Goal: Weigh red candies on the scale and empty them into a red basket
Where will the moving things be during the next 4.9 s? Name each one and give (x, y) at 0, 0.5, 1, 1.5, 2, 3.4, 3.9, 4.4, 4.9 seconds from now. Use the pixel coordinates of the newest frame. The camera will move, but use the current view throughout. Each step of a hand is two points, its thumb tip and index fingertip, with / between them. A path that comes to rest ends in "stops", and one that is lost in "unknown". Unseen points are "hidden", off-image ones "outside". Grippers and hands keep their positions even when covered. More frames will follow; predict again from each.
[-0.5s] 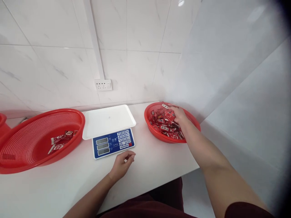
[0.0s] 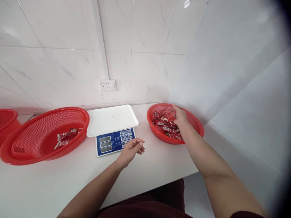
dark red candy packet with white logo: hidden hidden (124, 132) (117, 119) (114, 122) stops
red candy packet with black lettering: hidden hidden hidden hidden (119, 158) (134, 135) (126, 145) (130, 148) (130, 124)
red candy packet with black lettering: hidden hidden hidden hidden hidden (121, 166) (128, 162) (123, 158) (121, 158)
left hand: (143, 143)/(144, 143) (131, 131)/(138, 131) (121, 138)/(122, 136) (122, 161)/(122, 161) (122, 161)/(124, 159) (122, 153)/(124, 151) (123, 146)/(127, 150) (126, 147)/(125, 152) (117, 144)/(119, 148)
right hand: (172, 106)/(172, 106) (132, 127)/(129, 123) (124, 128)/(121, 129) (117, 118)/(118, 117) (120, 157)/(117, 156) (134, 137)/(133, 132) (135, 147)/(131, 149) (131, 148)/(129, 139) (131, 124)/(130, 122)

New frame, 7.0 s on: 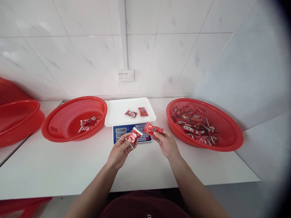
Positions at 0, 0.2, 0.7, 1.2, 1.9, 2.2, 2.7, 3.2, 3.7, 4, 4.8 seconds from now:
red candy packet with black lettering: (153, 130) (151, 128) (139, 119) stops
red and white candy packet: (134, 137) (133, 137) (134, 143) (144, 152) (124, 110) stops
dark red candy packet with white label: hidden hidden hidden hidden hidden hidden hidden hidden hidden (161, 155) (157, 162)
red-orange candy packet with black lettering: hidden hidden hidden hidden hidden hidden hidden (194, 113) (179, 114) (149, 146) (144, 153)
left hand: (131, 138)/(131, 134) (130, 139)/(130, 135) (133, 146)/(132, 141) (143, 156)/(140, 152) (124, 119)/(123, 115) (143, 163)/(146, 163) (148, 168)/(150, 169) (148, 166)/(150, 167) (150, 156)/(151, 154) (149, 150)/(149, 143) (144, 154)/(144, 156)
right hand: (154, 132)/(153, 129) (152, 129)/(151, 126) (142, 128)/(141, 121) (144, 153)/(141, 151) (159, 150)/(155, 143) (186, 124)/(182, 118) unknown

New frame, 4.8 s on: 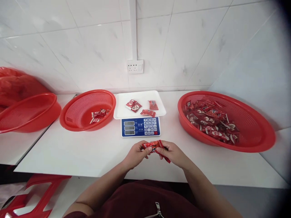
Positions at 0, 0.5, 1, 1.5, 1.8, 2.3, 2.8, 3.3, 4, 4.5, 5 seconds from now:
dark red candy packet with white label: (165, 156) (164, 153) (162, 136) (153, 107) (143, 105) stops
red-orange candy packet with black lettering: (152, 146) (149, 140) (137, 132) (138, 139) (135, 143) (147, 151) (147, 151) (147, 150) (150, 154) (151, 153) (154, 149)
left hand: (152, 147)/(151, 149) (150, 141)/(149, 142) (136, 132)/(137, 134) (137, 138)/(138, 140) (135, 143)/(135, 145) (150, 153)/(146, 154) (147, 151)/(147, 154) (147, 150)/(147, 155) (145, 147)/(146, 157) (98, 121)/(103, 121) (93, 124)/(96, 124)
right hand: (155, 147)/(151, 148) (159, 142)/(152, 139) (163, 137)/(163, 123) (152, 108)/(154, 97) (151, 120)/(149, 111) (149, 156)/(146, 149) (147, 154)/(148, 153) (148, 153)/(147, 150) (150, 153)/(151, 159) (152, 152)/(152, 159) (155, 149)/(154, 157)

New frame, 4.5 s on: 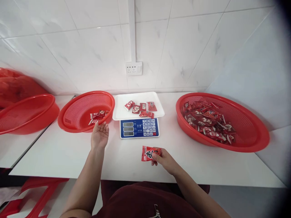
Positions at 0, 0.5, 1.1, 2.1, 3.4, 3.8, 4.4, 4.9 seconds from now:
red perforated plastic basket: (86, 111) (85, 113) (68, 118) stops
left hand: (97, 123)/(102, 123) (92, 126)/(95, 126) (108, 123)/(106, 122) (154, 110)/(156, 108) (151, 114)/(151, 106) (154, 153)/(151, 147) (150, 152)/(148, 146) (151, 152)/(149, 154)
right hand: (151, 153)/(152, 160) (154, 149)/(153, 158) (154, 147)/(153, 155) (154, 150)/(154, 153) (155, 150)/(155, 152) (153, 150)/(151, 157) (151, 151)/(150, 160) (150, 150)/(150, 158)

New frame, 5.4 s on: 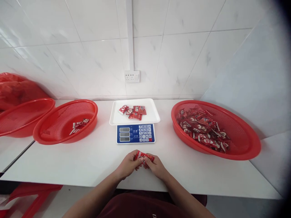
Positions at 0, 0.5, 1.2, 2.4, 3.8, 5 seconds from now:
red and white candy packet: (124, 109) (124, 109) (124, 109) (125, 106) hidden (104, 111)
red plastic basket: (24, 116) (24, 116) (24, 116) (24, 116) (79, 103) (85, 114)
left hand: (145, 157)/(143, 161) (144, 162)/(142, 164) (148, 154)/(146, 157) (126, 108)/(125, 104) (88, 106)/(83, 106) (129, 113)/(131, 114)

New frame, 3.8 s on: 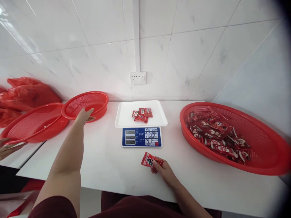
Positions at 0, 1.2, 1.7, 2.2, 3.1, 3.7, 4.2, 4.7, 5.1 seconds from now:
dark red candy packet with white logo: (135, 113) (136, 112) (119, 107) (101, 123) stops
red candy packet with black lettering: (141, 119) (141, 119) (141, 119) (141, 119) (133, 114) (131, 118) (103, 110) (97, 113) (98, 112)
red plastic basket: (85, 105) (91, 116) stops
left hand: (94, 108)/(90, 107) (134, 115)/(137, 116) (115, 109)/(115, 108) (119, 116)/(120, 115) (131, 112)/(132, 109) (132, 118)/(130, 116) (107, 113)/(105, 108) (101, 116)/(98, 108) (103, 116)/(99, 107)

